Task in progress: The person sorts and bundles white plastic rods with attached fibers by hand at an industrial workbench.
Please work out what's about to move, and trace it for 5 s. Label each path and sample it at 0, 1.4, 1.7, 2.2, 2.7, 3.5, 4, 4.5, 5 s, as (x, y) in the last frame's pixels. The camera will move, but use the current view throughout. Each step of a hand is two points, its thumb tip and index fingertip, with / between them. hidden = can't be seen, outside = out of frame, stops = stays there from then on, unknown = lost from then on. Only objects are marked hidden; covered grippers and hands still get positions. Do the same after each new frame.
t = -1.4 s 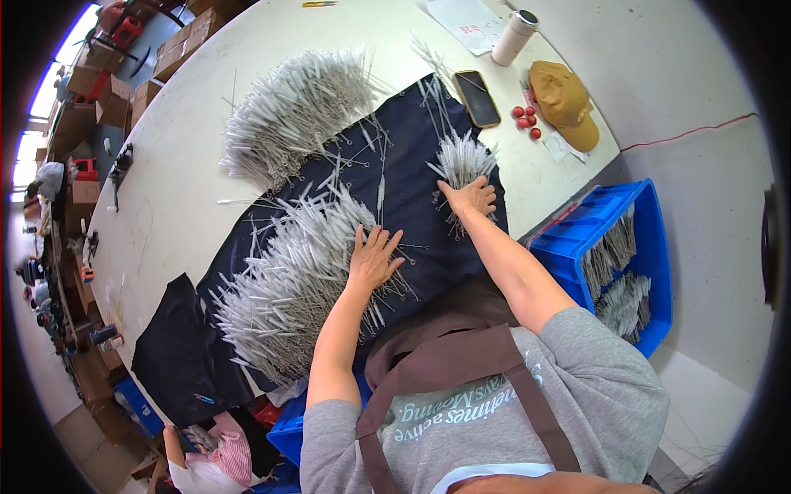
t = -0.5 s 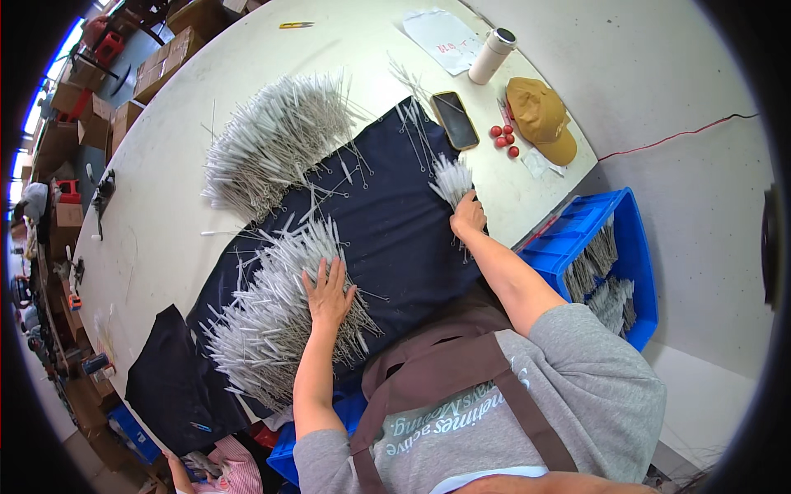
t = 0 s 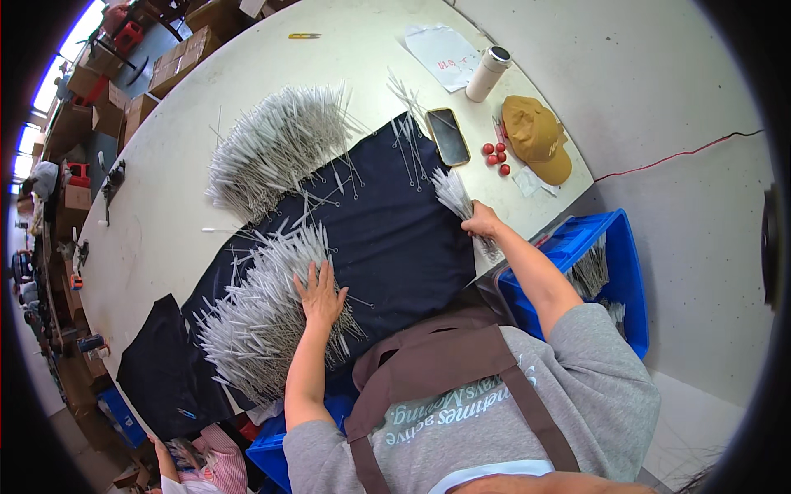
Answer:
bundle of white wire brushes: (465, 210) (381, 264) (382, 269) (431, 300) (550, 289) (604, 255) (607, 287) (552, 298) hidden
left hand: (346, 288)/(330, 265) (403, 242)/(399, 226) (406, 257)/(402, 239) (462, 309)/(457, 305) (580, 312)/(575, 293) (486, 257)/(481, 252) (532, 268)/(525, 259) (547, 296)/(541, 287) (511, 290)/(505, 281)
right hand: (467, 223)/(472, 210) (366, 283)/(360, 262) (378, 275)/(373, 268) (435, 320)/(460, 275) (519, 317)/(524, 297) (602, 272)/(610, 268) (600, 283)/(595, 282) (556, 284)/(542, 278) (573, 249)/(560, 244)

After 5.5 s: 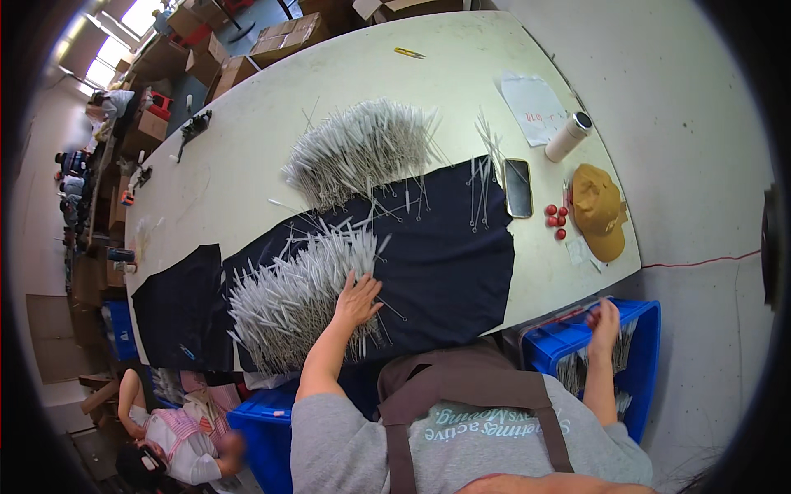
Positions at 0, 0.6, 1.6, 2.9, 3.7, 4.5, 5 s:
bundle of white wire brushes: hidden hidden (403, 124) (341, 185) (352, 279) (432, 303) (432, 291)
left hand: (384, 303)/(380, 283) (388, 217)/(387, 203) (395, 159)/(382, 137) (352, 186)/(355, 182) (370, 274)/(367, 273) (438, 308)/(448, 311) (447, 295)/(438, 287)
right hand: (605, 303)/(601, 300) (425, 152)/(439, 146) (400, 138)/(398, 127) (383, 224)/(387, 213) (458, 259)/(450, 254) (441, 306)/(413, 302) (443, 305)/(423, 280)

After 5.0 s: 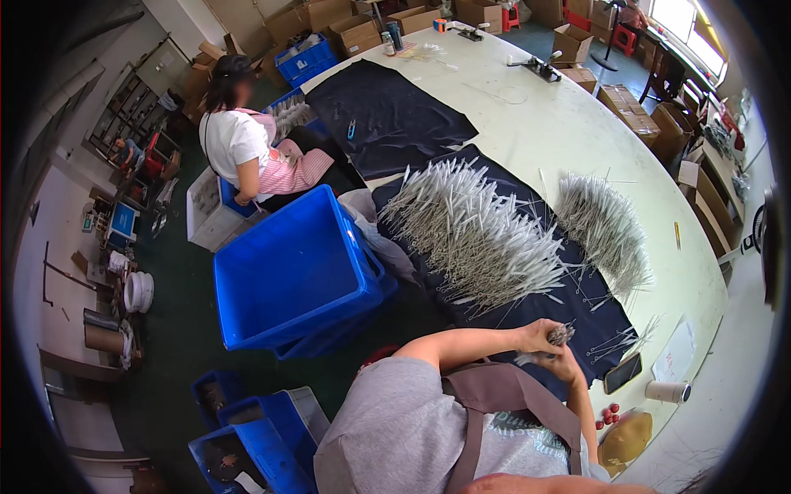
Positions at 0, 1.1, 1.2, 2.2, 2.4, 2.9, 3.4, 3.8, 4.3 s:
bundle of white wire brushes: (551, 342) (580, 332) (586, 331) (586, 305) (585, 307) (585, 307) (575, 299) (572, 296) (567, 291)
left hand: (558, 355)/(560, 345) (551, 369)/(570, 379) (541, 369)/(572, 367) (565, 337)/(565, 334) (568, 337)/(566, 335) (571, 336)/(568, 334) (567, 330)/(562, 326) (563, 328)/(559, 326) (559, 325)/(555, 322)
right hand: (540, 357)/(551, 332) (578, 335)/(568, 324) (580, 332)/(571, 323) (584, 328)/(584, 329) (586, 334)/(586, 333) (586, 332)/(583, 335) (585, 329)/(581, 334) (582, 328)/(578, 331) (575, 324)/(572, 326)

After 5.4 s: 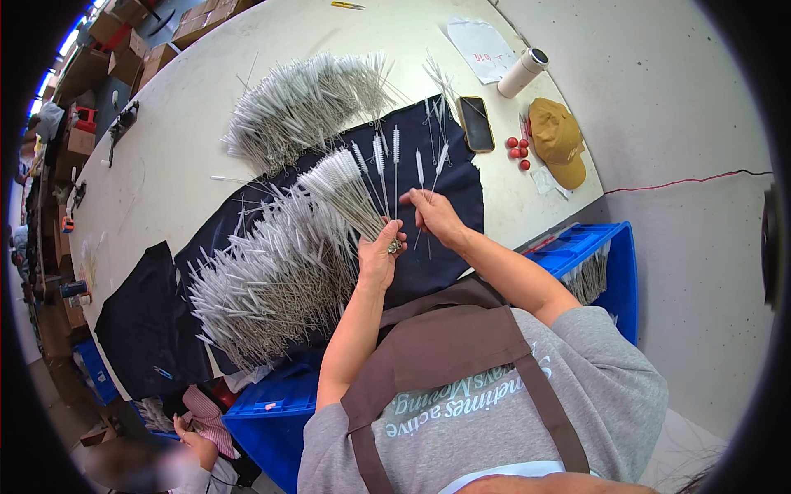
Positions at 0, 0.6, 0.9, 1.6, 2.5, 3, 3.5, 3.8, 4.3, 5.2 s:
bundle of white wire brushes: (355, 198) (362, 191) (370, 190) (383, 187) (376, 191) (377, 190) (343, 199) (364, 197) (377, 189) (379, 191)
small bunch of white wire brushes: (428, 189) (429, 182) (430, 177) (440, 179) (440, 181) (439, 180) (416, 196) (421, 188) (433, 179) (464, 193)
left hand: (394, 222)/(389, 220) (399, 220)/(398, 218) (412, 221)/(408, 217) (418, 221)/(416, 218) (414, 222)/(412, 218) (414, 220)/(415, 216) (380, 227)/(380, 218) (397, 230)/(394, 218) (410, 224)/(407, 217) (406, 228)/(407, 218)
right hand: (408, 197)/(404, 206) (411, 186)/(401, 190) (403, 189)/(404, 190) (410, 192)/(409, 193) (412, 197)/(413, 200) (416, 195)/(416, 197) (413, 201)/(413, 203) (407, 197)/(403, 207) (408, 193)/(410, 194) (422, 193)/(422, 184)

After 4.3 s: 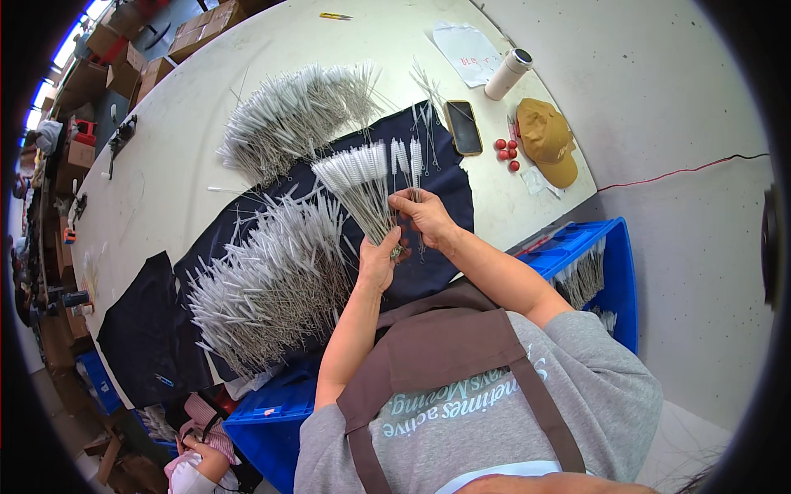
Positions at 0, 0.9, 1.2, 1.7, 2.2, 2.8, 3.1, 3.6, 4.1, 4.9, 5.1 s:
bundle of white wire brushes: (365, 195) (366, 197) (352, 198) (348, 200) (351, 200) (349, 204) (334, 210) (362, 199) (348, 204) (342, 205) (337, 205)
small bunch of white wire brushes: (413, 183) (444, 193) stops
left hand: (397, 228)/(395, 221) (393, 232)/(395, 223) (387, 227)/(387, 221) (383, 228)/(385, 224) (382, 231)/(387, 223) (382, 231)/(386, 225) (372, 231)/(375, 229) (391, 233)/(391, 225) (387, 231)/(385, 223) (386, 228)/(378, 220) (383, 228)/(375, 219)
right hand: (394, 198)/(396, 199) (409, 198)/(410, 190) (389, 197)/(389, 196) (391, 194)/(390, 197) (398, 193)/(396, 198) (390, 199)/(384, 203) (432, 167)/(426, 174) (385, 209)/(385, 202) (387, 203)/(387, 202) (396, 199)/(398, 200) (407, 192)/(408, 196)

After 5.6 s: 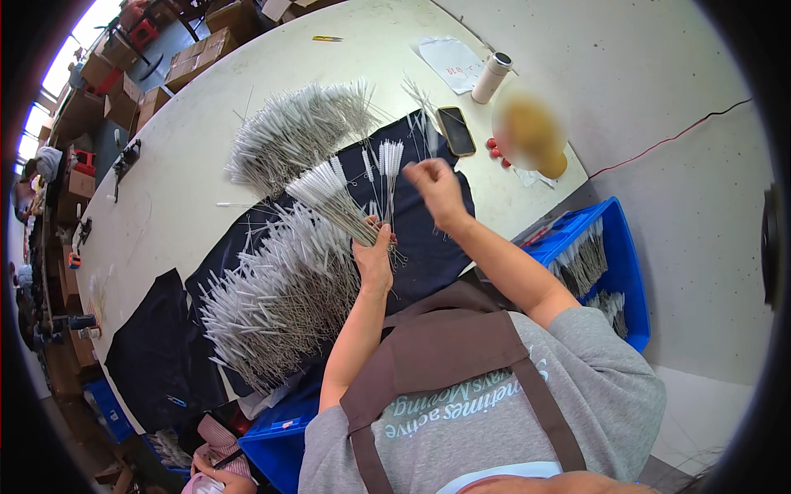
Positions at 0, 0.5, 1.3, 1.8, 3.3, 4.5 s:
bundle of white wire brushes: (342, 206) (334, 210) (341, 199) (343, 201) (358, 194) (371, 189)
left hand: (388, 226)/(376, 219) (380, 226)/(369, 220) (386, 215)/(376, 214) (385, 216)/(376, 215) (399, 213)/(392, 211) (407, 216)/(408, 210)
right hand: (419, 167)/(420, 171) (388, 198)/(388, 199) (398, 183)/(402, 181) (422, 161)/(424, 168) (401, 188)/(402, 186) (404, 191)/(400, 192)

